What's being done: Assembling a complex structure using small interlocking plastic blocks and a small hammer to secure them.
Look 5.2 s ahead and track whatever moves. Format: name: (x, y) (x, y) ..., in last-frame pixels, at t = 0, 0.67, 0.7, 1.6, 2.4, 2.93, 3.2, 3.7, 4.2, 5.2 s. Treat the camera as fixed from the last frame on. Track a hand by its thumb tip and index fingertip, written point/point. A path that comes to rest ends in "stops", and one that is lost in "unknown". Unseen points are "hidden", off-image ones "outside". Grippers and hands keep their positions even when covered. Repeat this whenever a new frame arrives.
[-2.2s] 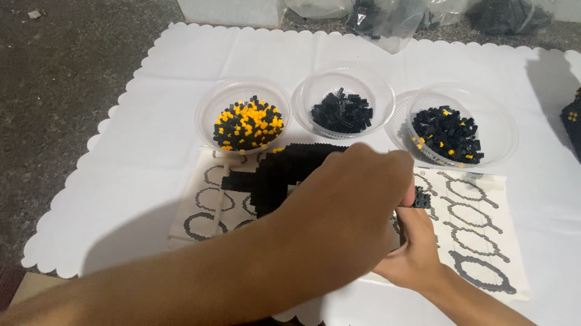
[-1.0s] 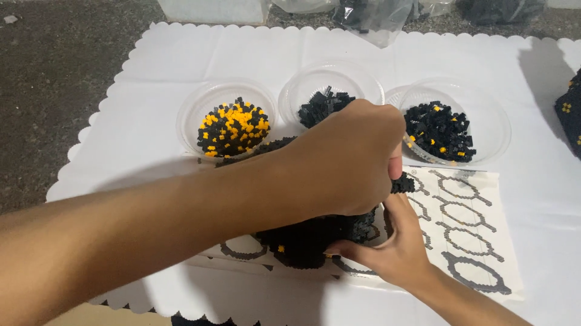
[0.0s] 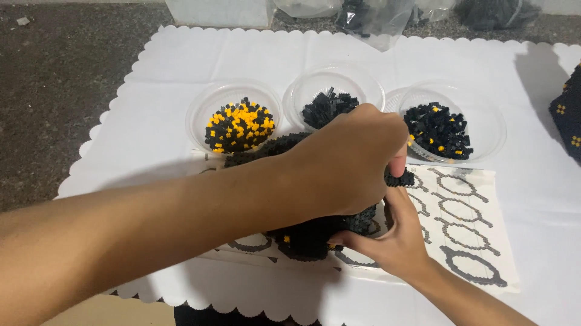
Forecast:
black and yellow block structure with two side tabs: (313, 210) (314, 211) (314, 211) (308, 194) (317, 180) (317, 180) (317, 180) (317, 180) (314, 183) (317, 202)
left hand: (353, 166)/(384, 175) (348, 158)/(385, 172) (348, 159)/(385, 172) (341, 180)/(381, 184) (477, 276)/(503, 267) unknown
right hand: (335, 239)/(361, 198) (334, 237)/(362, 202) (334, 236)/(361, 200) (332, 238)/(356, 195) (465, 263)/(494, 247) (478, 273)/(515, 241) (475, 264)/(512, 242) (404, 199)/(469, 113) (339, 226)/(350, 140) (355, 227)/(359, 151)

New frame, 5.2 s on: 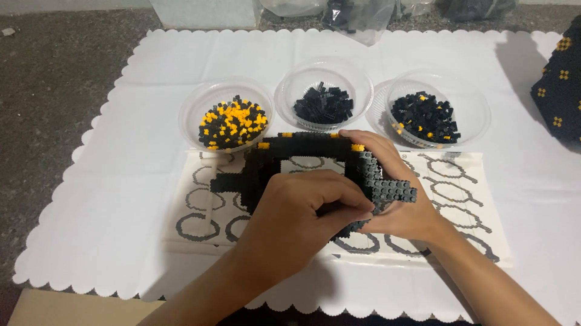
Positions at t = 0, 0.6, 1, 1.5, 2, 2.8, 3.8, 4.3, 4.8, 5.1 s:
black and yellow block structure with two side tabs: (310, 186) (310, 185) (311, 187) (307, 182) (307, 179) (320, 173) (319, 178) stops
left hand: (365, 208)/(369, 210) (365, 214)/(366, 208) (362, 210)/(366, 208) (355, 192)/(369, 205) (368, 185)/(376, 193) (369, 162)/(381, 145) (363, 150)/(385, 144) (364, 153)/(385, 144) (366, 149)/(386, 147) (370, 144)/(388, 146)
right hand: (349, 214)/(349, 139) (357, 217)/(349, 140) (356, 220)/(348, 140) (347, 217)/(351, 138) (341, 210)/(354, 163) (347, 200)/(357, 182) (342, 203)/(349, 179) (341, 204)/(351, 179) (340, 201)/(353, 173) (339, 200)/(353, 173)

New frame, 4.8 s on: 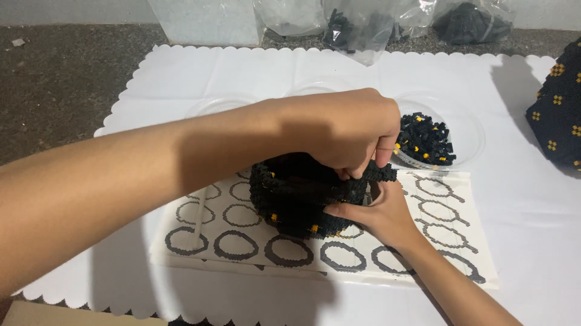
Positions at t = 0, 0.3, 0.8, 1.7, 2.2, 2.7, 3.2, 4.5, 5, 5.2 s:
black and yellow block structure with two side tabs: (309, 193) (309, 193) (307, 200) (299, 191) (299, 191) (299, 190) (301, 189) (298, 197) stops
left hand: (352, 166)/(372, 165) (356, 161)/(374, 164) (348, 159)/(373, 182) (334, 205)/(352, 210) (345, 212)/(355, 213) (335, 208)/(353, 212) (342, 204)/(355, 208) (350, 209)/(354, 213) (349, 212)/(352, 213) (347, 221)/(349, 218)
right hand: (329, 214)/(342, 188) (329, 213)/(342, 187) (333, 223)/(351, 217) (333, 233)/(351, 203) (333, 232)/(355, 203) (333, 233)/(361, 203) (333, 233)/(367, 204) (327, 233)/(346, 145) (328, 229)/(346, 145) (329, 228)/(343, 146)

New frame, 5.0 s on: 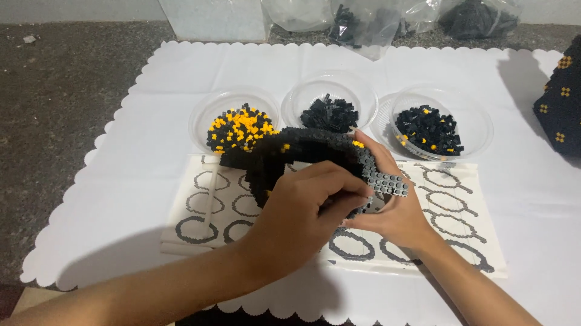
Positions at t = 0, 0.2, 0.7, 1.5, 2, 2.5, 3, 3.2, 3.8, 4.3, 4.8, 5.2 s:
black and yellow block structure with two side tabs: (310, 183) (309, 184) (310, 185) (309, 185) (311, 185) (310, 183) (313, 182) (316, 181) (315, 171) (315, 171) (321, 169) (323, 170)
small white hammer: (212, 192) (212, 192) (212, 192) (212, 192) (212, 192) (212, 192) (212, 192) (208, 188) (203, 182) (273, 175) (367, 176) (373, 171)
left hand: (362, 196)/(365, 197) (360, 205)/(362, 201) (357, 201)/(362, 199) (351, 202)/(358, 207) (350, 200)/(356, 210) (343, 195)/(351, 216) (353, 189)/(356, 201) (308, 146)/(319, 142) (212, 199)/(198, 179) (230, 215)/(275, 167) (323, 193)/(353, 150) (324, 188)/(358, 147)
right hand: (339, 217)/(357, 134) (340, 215)/(355, 135) (336, 220)/(355, 135) (337, 220)/(357, 136) (339, 219)/(359, 137) (340, 221)/(361, 134) (335, 218)/(364, 131) (334, 201)/(358, 123) (365, 191)/(405, 114) (359, 187)/(372, 119) (361, 183)/(370, 121) (359, 185)/(368, 123)

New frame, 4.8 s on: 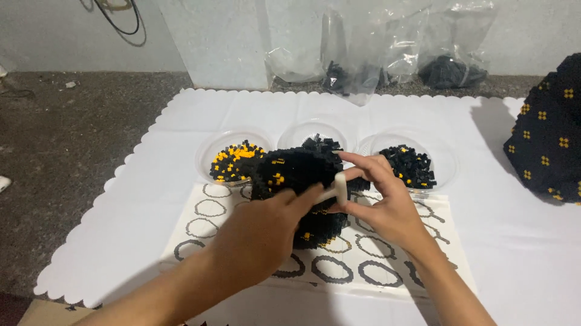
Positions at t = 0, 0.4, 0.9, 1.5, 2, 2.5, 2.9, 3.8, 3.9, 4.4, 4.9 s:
black and yellow block structure with two side tabs: (301, 195) (304, 196) (304, 198) (304, 197) (302, 198) (300, 197) (301, 194) (294, 218) (296, 218) (301, 209) (318, 199)
small white hammer: (324, 195) (330, 192) (326, 165) (321, 182) (330, 170) (322, 188) (167, 147) (184, 211) (186, 213) (200, 184) (233, 153)
left hand: (298, 212)/(323, 177) (299, 209)/(327, 175) (278, 202)/(323, 166) (291, 199)/(316, 171) (294, 195)/(320, 164) (288, 206)/(316, 171) (188, 157)/(207, 173) (240, 224)/(210, 227) (242, 228)/(211, 231) (245, 202)/(235, 195) (263, 172)/(249, 180)
right hand: (334, 207)/(338, 155) (332, 209)/(337, 156) (334, 211)/(340, 157) (333, 210)/(336, 164) (332, 210)/(351, 155) (334, 204)/(346, 161) (344, 194)/(347, 155) (348, 225)/(345, 199) (349, 225)/(346, 200) (353, 205)/(347, 181) (371, 174)/(365, 154)

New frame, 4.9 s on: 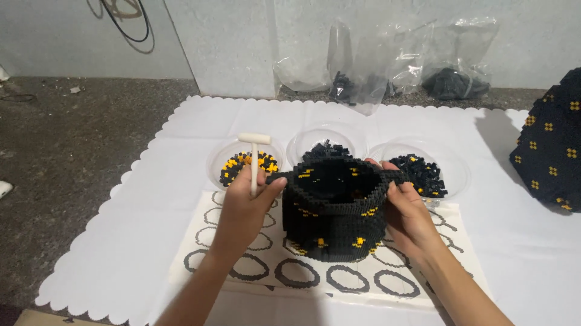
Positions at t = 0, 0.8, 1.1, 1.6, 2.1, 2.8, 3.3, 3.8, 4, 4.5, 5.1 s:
black and yellow block structure with two side tabs: (334, 208) (347, 216) (345, 217) (345, 217) (338, 214) (338, 214) (337, 210) (333, 215) (335, 217) (304, 193) (276, 166)
small white hammer: (254, 161) (388, 173) (389, 180) (377, 195) (339, 165) (258, 216) (219, 240) (219, 240) (219, 240) hidden hidden
left hand: (280, 181)/(266, 189) (367, 181)/(358, 177) (369, 187)/(360, 192) (360, 201)/(358, 190) (305, 170)/(311, 165) (291, 247)/(270, 194) (316, 210)/(311, 191) (310, 189)/(307, 191) (316, 199)/(312, 192) (285, 192)/(276, 176) (218, 174)/(243, 163)
right hand: (388, 184)/(380, 164) (385, 200)/(379, 171) (378, 205)/(373, 168) (400, 202)/(383, 158) (419, 191)/(394, 153) (422, 180)/(412, 156) (374, 211)/(375, 187) (372, 192)/(375, 189) (372, 200)/(368, 189) (424, 169)/(391, 159) (393, 181)/(385, 176)

